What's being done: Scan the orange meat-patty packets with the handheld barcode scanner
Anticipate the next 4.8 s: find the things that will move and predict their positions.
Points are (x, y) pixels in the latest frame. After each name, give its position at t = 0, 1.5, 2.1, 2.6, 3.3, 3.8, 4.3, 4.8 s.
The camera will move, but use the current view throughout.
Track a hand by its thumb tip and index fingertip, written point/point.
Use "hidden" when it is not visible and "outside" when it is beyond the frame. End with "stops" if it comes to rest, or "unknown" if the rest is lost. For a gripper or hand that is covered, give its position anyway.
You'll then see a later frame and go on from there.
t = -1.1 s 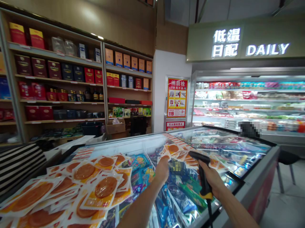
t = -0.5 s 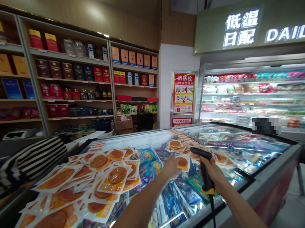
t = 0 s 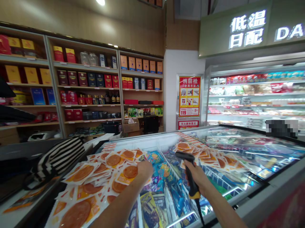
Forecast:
black and yellow barcode scanner: (189, 172) (196, 172) (219, 168) (211, 173) (194, 172) stops
orange meat-patty packet: (145, 177) (166, 147) (187, 161) (185, 162) stops
orange meat-patty packet: hidden hidden hidden hidden (143, 161) (143, 161) (142, 161) (161, 149)
left hand: (150, 167)/(150, 169) (159, 141)/(160, 142) (190, 165)/(194, 167) (165, 175)/(166, 162) (154, 174)/(154, 165) (146, 165)/(146, 162) (143, 157)/(143, 157) (156, 147)/(159, 148)
right hand: (185, 160)/(186, 170) (192, 159)/(190, 170) (216, 154)/(214, 161) (207, 160)/(206, 167) (190, 159)/(190, 169) (187, 160)/(187, 170) (186, 160)/(187, 169) (188, 157)/(188, 166)

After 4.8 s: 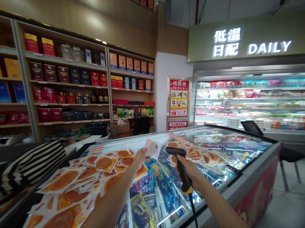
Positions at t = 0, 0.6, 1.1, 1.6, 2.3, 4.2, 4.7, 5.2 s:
black and yellow barcode scanner: (182, 168) (202, 163) (205, 167) (187, 171) (180, 171) (181, 170) (178, 172) (183, 169)
orange meat-patty packet: (152, 149) (178, 159) (181, 160) (177, 161) hidden hidden hidden hidden
orange meat-patty packet: (141, 170) (141, 170) (141, 170) (140, 170) (153, 152) hidden hidden hidden
orange meat-patty packet: hidden hidden hidden hidden hidden (142, 174) (142, 174) (151, 154)
left hand: (147, 148)/(150, 148) (166, 157)/(171, 154) (185, 167)/(178, 155) (147, 173)/(144, 168) (148, 145)/(151, 146) (147, 175)/(145, 172) (148, 175)/(145, 174) (145, 145)/(146, 146)
right hand: (178, 155)/(177, 164) (198, 152)/(198, 159) (200, 155)/(200, 162) (183, 159)/(183, 169) (177, 159)/(177, 169) (177, 159)/(178, 167) (175, 161)/(176, 169) (180, 158)/(180, 167)

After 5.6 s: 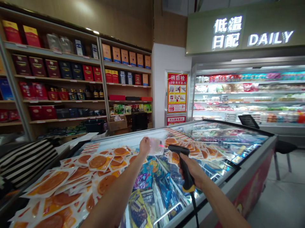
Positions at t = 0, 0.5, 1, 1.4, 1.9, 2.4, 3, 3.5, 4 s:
black and yellow barcode scanner: (184, 166) (191, 160) (207, 160) (202, 163) (182, 168) (181, 167) (183, 168) (193, 163) (188, 164)
orange meat-patty packet: (156, 146) (157, 143) (178, 154) (178, 153) (175, 153) stops
orange meat-patty packet: (134, 160) (134, 160) (134, 160) (134, 160) (142, 159) (151, 150) (153, 143) (155, 152) (161, 153)
left hand: (150, 137)/(150, 138) (152, 138)/(154, 137) (184, 158)/(185, 159) (177, 157)/(177, 152) (144, 164)/(142, 160) (150, 149)/(152, 147) (152, 143)/(153, 141) (154, 155)/(158, 153) (155, 157)/(155, 147)
right hand: (181, 154)/(180, 164) (187, 150)/(187, 158) (203, 150)/(203, 157) (197, 152)/(197, 161) (178, 156)/(179, 166) (177, 155)/(177, 165) (179, 156)/(179, 166) (189, 152)/(189, 158) (185, 153)/(185, 162)

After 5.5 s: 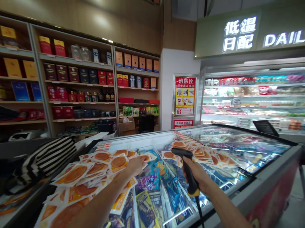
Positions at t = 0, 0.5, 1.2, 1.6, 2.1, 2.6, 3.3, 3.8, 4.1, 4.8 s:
black and yellow barcode scanner: (188, 169) (190, 169) (204, 166) (207, 168) (203, 170) (191, 176) (187, 168) (204, 165) (201, 168) (172, 179)
orange meat-patty packet: hidden (161, 147) (173, 153) (172, 153) (172, 153) (172, 153) (172, 153) hidden hidden hidden
orange meat-patty packet: hidden hidden (148, 157) (148, 157) (151, 156) (156, 148) (165, 150) (172, 152) (174, 152) hidden
right hand: (184, 157)/(184, 168) (187, 157)/(186, 167) (200, 155)/(200, 163) (203, 156)/(202, 165) (198, 158)/(199, 166) (188, 162)/(187, 174) (183, 155)/(182, 164) (200, 155)/(199, 163) (197, 156)/(196, 166) (168, 165)/(167, 177)

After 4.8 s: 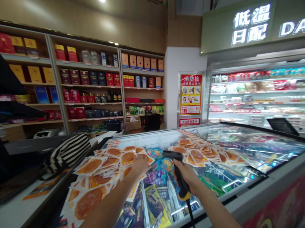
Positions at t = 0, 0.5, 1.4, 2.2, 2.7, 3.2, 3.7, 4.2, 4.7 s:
black and yellow barcode scanner: (179, 173) (180, 173) (192, 165) (212, 163) (198, 169) (182, 174) (186, 170) (190, 167) (204, 162)
orange meat-patty packet: (146, 159) (145, 158) (158, 145) (178, 149) hidden hidden hidden hidden hidden
orange meat-patty packet: hidden hidden hidden (139, 160) (139, 160) (143, 162) (151, 149) (161, 147) (168, 145)
left hand: (151, 165)/(147, 159) (149, 154)/(148, 155) (153, 143)/(155, 144) (183, 153)/(188, 153) (166, 158)/(166, 149) (145, 163)/(146, 163) (143, 143)/(146, 142) (152, 142)/(155, 141) (165, 143)/(168, 141)
right hand: (175, 160)/(174, 171) (176, 160)/(176, 171) (188, 154)/(186, 162) (208, 152)/(207, 160) (195, 157)/(194, 167) (177, 161)/(177, 172) (182, 158)/(180, 167) (186, 156)/(185, 166) (200, 152)/(198, 159)

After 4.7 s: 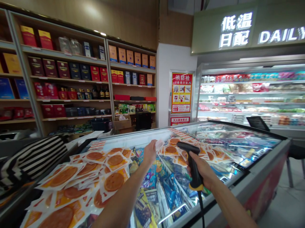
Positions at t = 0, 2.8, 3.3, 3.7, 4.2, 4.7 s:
black and yellow barcode scanner: (193, 164) hidden hidden (97, 184) (90, 183) (81, 193)
orange meat-patty packet: hidden (140, 150) (153, 147) (164, 145) (179, 142) (183, 150)
right hand: (190, 153)/(188, 161) (145, 149)/(144, 147) unknown

